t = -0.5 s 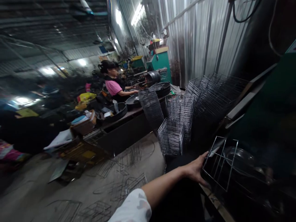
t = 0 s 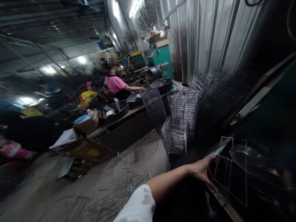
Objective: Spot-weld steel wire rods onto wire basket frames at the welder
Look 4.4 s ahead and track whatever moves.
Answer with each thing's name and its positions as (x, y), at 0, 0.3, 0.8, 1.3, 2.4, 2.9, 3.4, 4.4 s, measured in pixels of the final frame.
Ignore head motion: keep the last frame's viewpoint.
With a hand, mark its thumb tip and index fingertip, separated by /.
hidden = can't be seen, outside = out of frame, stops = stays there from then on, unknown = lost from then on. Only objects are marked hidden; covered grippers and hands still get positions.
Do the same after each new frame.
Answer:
wire basket frame with arched back: (230, 170) (229, 174) (233, 176) (231, 169) (259, 161) (257, 155) (255, 150) (268, 148)
left hand: (217, 198)/(219, 159) (208, 206)/(210, 166) (206, 204)/(209, 162) (212, 205)/(217, 159) (232, 190)/(234, 146) (237, 185)/(238, 143) (240, 178)/(238, 140) (244, 168)/(244, 134)

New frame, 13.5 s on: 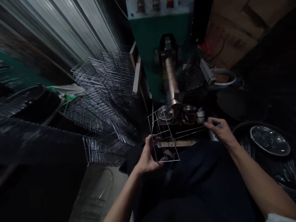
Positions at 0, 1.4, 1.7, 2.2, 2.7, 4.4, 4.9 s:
wire basket frame with arched back: (170, 133) (172, 121) (172, 121) (173, 118) (174, 118) hidden hidden
bent steel wire rod: (187, 130) hidden (182, 119) (182, 118) (182, 117) hidden hidden
bent steel wire rod: hidden hidden hidden hidden hidden (266, 168) outside
left hand: (165, 158)/(156, 136) (167, 143)/(161, 124) (166, 142)/(160, 122) (168, 139)/(162, 120) (168, 137)/(162, 119) unknown

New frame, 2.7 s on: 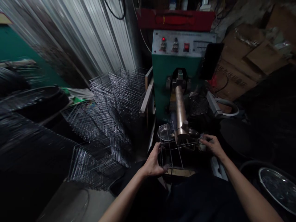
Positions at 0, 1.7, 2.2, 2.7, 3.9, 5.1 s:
wire basket frame with arched back: (177, 144) hidden hidden (178, 162) (177, 155) (176, 181)
bent steel wire rod: (186, 144) hidden hidden (190, 163) hidden hidden
bent steel wire rod: hidden outside outside (199, 147) (184, 147) (187, 163)
right hand: (200, 139)/(206, 144) outside outside (218, 146)/(221, 153) (196, 142)/(204, 148) (208, 157)/(205, 156)

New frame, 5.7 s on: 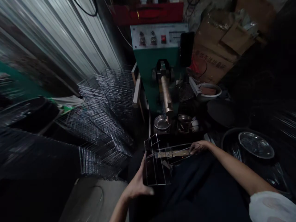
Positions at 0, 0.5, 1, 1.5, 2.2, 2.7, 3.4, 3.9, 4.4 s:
wire basket frame with arched back: (163, 158) (168, 143) (168, 135) (169, 133) (169, 131) (168, 129) (167, 126) (186, 173) (176, 179)
bent steel wire rod: (175, 151) (173, 135) (171, 130) (171, 127) (173, 128) (171, 125) (171, 124) hidden hidden
left hand: (153, 189)/(148, 151) (165, 162)/(155, 138) (167, 154)/(157, 133) (167, 150)/(158, 130) (167, 150)/(158, 131) (166, 145)/(157, 127) (166, 141)/(158, 124) (156, 197)/(159, 187) (157, 136)/(159, 136)
right hand: (191, 155)/(192, 155) (184, 131)/(186, 131) (178, 121)/(183, 125) (178, 120)/(184, 123) (181, 123)/(185, 126) (177, 120)/(181, 123) (178, 118)/(182, 120) (197, 135)/(193, 130) (179, 134)/(176, 132)

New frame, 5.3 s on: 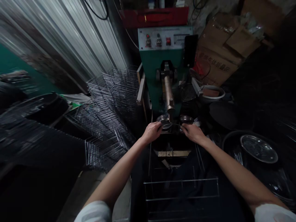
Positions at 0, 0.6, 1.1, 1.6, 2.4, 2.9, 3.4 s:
wire basket frame with arched back: (179, 176) (181, 170) (183, 170) (184, 169) (187, 160) (176, 152) (168, 145)
right hand: (181, 127)/(182, 129) (182, 125)/(182, 127) (181, 125)/(182, 127) (182, 125)/(182, 127) (216, 134)/(210, 139) (249, 141)/(247, 143) (247, 136)/(246, 137)

